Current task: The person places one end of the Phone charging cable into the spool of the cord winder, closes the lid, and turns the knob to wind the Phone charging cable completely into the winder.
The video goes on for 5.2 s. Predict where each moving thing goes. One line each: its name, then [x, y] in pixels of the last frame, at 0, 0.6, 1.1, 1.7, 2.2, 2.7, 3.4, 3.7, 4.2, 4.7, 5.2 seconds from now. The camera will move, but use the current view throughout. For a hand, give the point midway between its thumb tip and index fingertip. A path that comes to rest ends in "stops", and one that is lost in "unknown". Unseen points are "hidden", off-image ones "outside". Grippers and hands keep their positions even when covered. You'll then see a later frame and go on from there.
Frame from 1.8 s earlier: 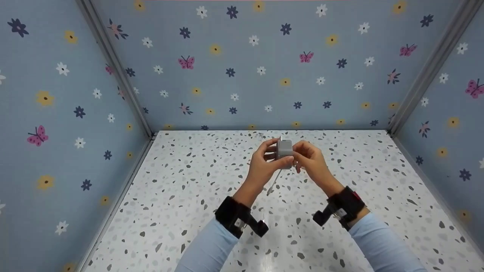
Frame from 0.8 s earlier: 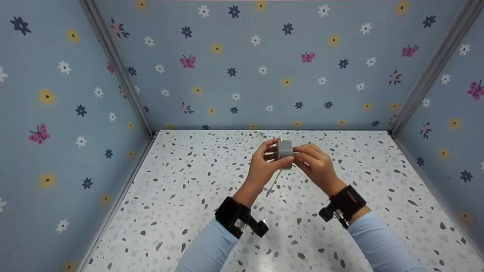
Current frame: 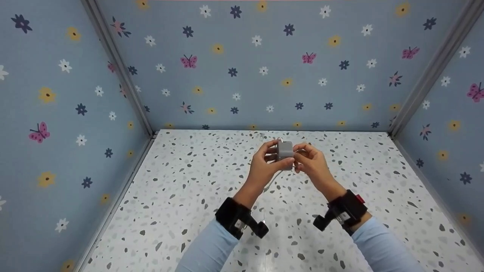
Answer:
white phone charging cable: [274, 179] [275, 180] [287, 176] [285, 175] [288, 141] [271, 142] stops

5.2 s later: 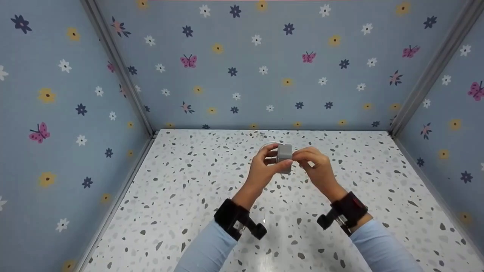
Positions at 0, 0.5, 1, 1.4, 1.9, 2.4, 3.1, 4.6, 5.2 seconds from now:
white phone charging cable: [270, 143] [271, 143] [268, 155] stops

